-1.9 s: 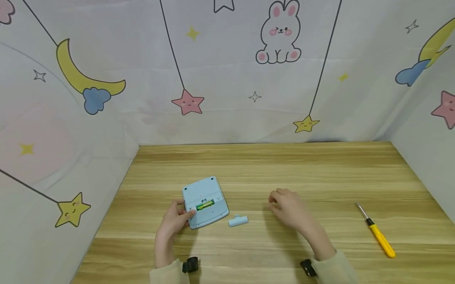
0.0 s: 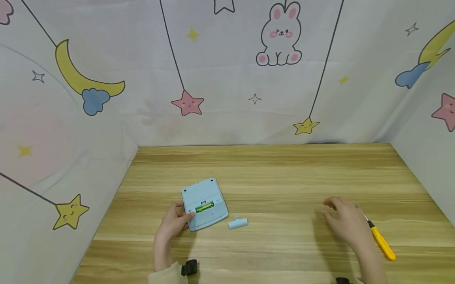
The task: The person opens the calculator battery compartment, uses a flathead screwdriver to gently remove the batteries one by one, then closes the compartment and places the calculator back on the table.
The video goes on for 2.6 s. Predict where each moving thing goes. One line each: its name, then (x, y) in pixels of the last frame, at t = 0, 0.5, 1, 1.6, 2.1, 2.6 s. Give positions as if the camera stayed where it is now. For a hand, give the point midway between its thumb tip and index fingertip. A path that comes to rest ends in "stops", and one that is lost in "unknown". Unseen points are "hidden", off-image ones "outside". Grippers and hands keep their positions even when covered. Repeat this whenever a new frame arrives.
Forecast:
right hand: (316, 206) (332, 207) (343, 210) (353, 212) (358, 218) (362, 223)

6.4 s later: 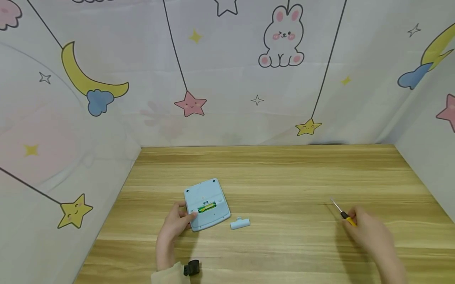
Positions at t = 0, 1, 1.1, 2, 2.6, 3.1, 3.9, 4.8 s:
yellow-handled screwdriver: (350, 221) (322, 217) (321, 216) (294, 214) (280, 212) (266, 208) (248, 205) (237, 207)
right hand: (339, 217) (311, 214) (308, 213) (284, 212) (269, 213) (256, 209) (239, 206) (230, 206)

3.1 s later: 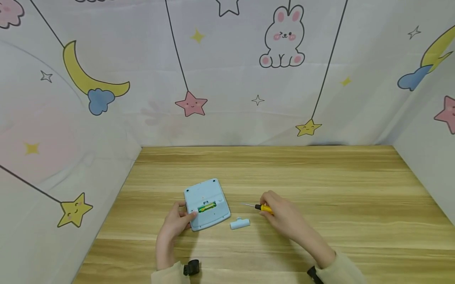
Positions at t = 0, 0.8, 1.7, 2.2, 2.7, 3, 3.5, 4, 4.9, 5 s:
yellow-handled screwdriver: (266, 208) (248, 205) (237, 207) (229, 206) (221, 205) (218, 203) (225, 202) (235, 197) (231, 208) (230, 208)
light blue battery cover: (240, 224) (240, 224) (240, 224) (240, 224) (240, 224) (240, 224) (240, 224) (240, 224) (242, 224) (249, 227)
right hand: (257, 209) (239, 206) (230, 206) (224, 206) (217, 205) (215, 200) (219, 203) (228, 200) (224, 210) (221, 211)

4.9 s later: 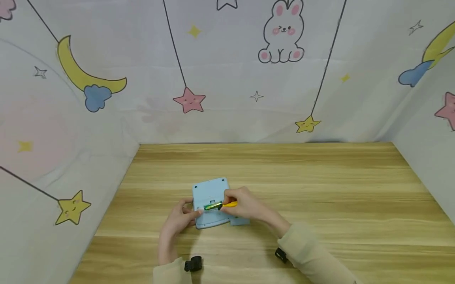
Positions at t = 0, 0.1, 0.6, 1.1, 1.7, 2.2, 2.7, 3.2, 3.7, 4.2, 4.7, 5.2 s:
yellow-handled screwdriver: (230, 205) (229, 206) (243, 197) (240, 200) (245, 198) (228, 203) (244, 199) (245, 201) (245, 202) (252, 196) (260, 196) (267, 195)
light blue battery cover: (240, 222) (248, 225) stops
right hand: (223, 207) (220, 209) (235, 200) (233, 202) (235, 200) (227, 205) (235, 202) (235, 203) (235, 203) (237, 194) (248, 195) (258, 194)

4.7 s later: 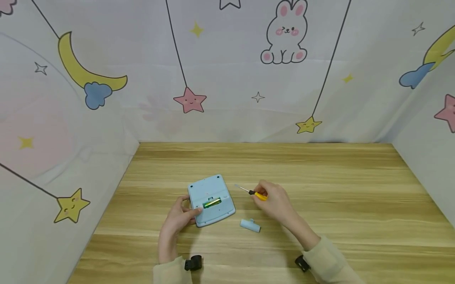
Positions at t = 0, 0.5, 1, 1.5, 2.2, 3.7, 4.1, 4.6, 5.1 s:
yellow-handled screwdriver: (260, 196) (268, 195) (274, 203) (285, 202) (294, 202) (294, 202) (294, 202) (298, 208) (298, 208)
right hand: (249, 195) (258, 195) (267, 196) (278, 195) (287, 196) (289, 196) (287, 194) (281, 190) (264, 193)

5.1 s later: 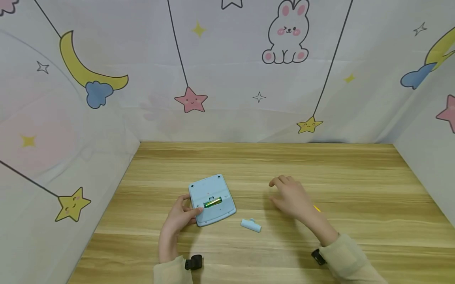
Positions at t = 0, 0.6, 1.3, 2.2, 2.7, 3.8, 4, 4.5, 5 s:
right hand: (266, 191) (247, 194) (228, 197) (216, 201) (216, 200) (216, 198) (213, 198) (213, 200) (217, 199)

